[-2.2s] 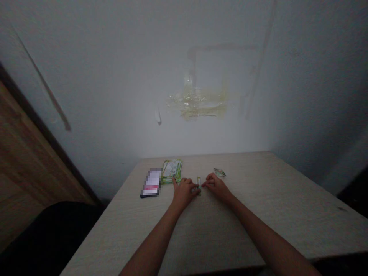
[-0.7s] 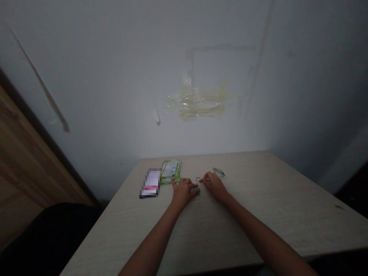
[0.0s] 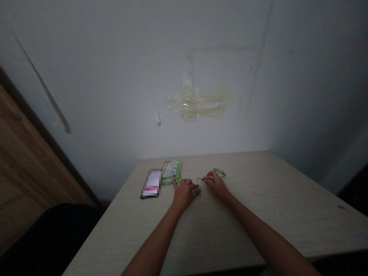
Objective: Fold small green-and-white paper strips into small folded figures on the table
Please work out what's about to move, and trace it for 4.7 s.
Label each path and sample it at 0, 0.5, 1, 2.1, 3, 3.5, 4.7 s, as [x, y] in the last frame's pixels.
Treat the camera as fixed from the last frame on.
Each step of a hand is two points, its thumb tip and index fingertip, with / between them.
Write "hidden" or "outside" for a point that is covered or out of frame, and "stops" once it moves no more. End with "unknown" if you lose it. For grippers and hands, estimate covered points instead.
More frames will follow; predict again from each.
right hand: [206, 180]/[206, 177] [204, 183]/[205, 179] [203, 185]/[204, 181] [203, 193]/[204, 189] [205, 190]/[207, 184] [205, 188]/[206, 183] [204, 183]/[206, 180]

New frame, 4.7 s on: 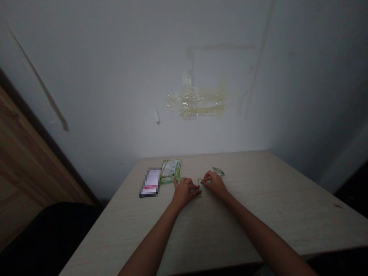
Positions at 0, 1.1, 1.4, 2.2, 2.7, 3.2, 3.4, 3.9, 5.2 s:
left hand: [200, 192]/[200, 188] [198, 188]/[199, 184] [198, 188]/[199, 184] [198, 189]/[199, 184] [198, 188]/[198, 182] [197, 187]/[198, 184] [195, 187]/[195, 182] [194, 187]/[195, 183] [198, 185]/[200, 180]
right hand: [203, 182]/[205, 179] [202, 183]/[203, 181] [203, 184]/[202, 181] [202, 190]/[203, 187] [203, 187]/[203, 183] [202, 186]/[201, 181] stops

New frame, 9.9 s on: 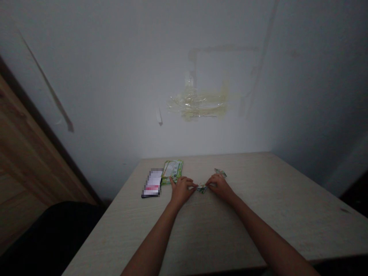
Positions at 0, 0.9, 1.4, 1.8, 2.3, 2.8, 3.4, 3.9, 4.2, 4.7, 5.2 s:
left hand: [196, 189]/[198, 187] [201, 190]/[198, 188] [202, 190]/[198, 187] [202, 190]/[201, 188] [203, 190]/[201, 185] [203, 190]/[201, 182] [203, 190]/[200, 182] [201, 191]/[199, 183] stops

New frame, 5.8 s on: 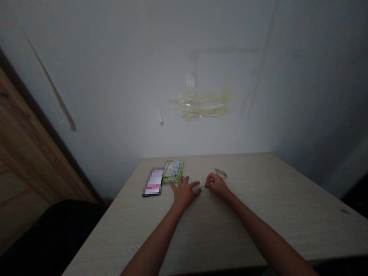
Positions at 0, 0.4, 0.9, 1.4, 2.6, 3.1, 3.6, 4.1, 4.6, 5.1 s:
right hand: [209, 185]/[208, 182] [209, 184]/[210, 181] [206, 185]/[210, 181] [205, 188]/[207, 184] [207, 184]/[206, 183] [207, 190]/[202, 190] stops

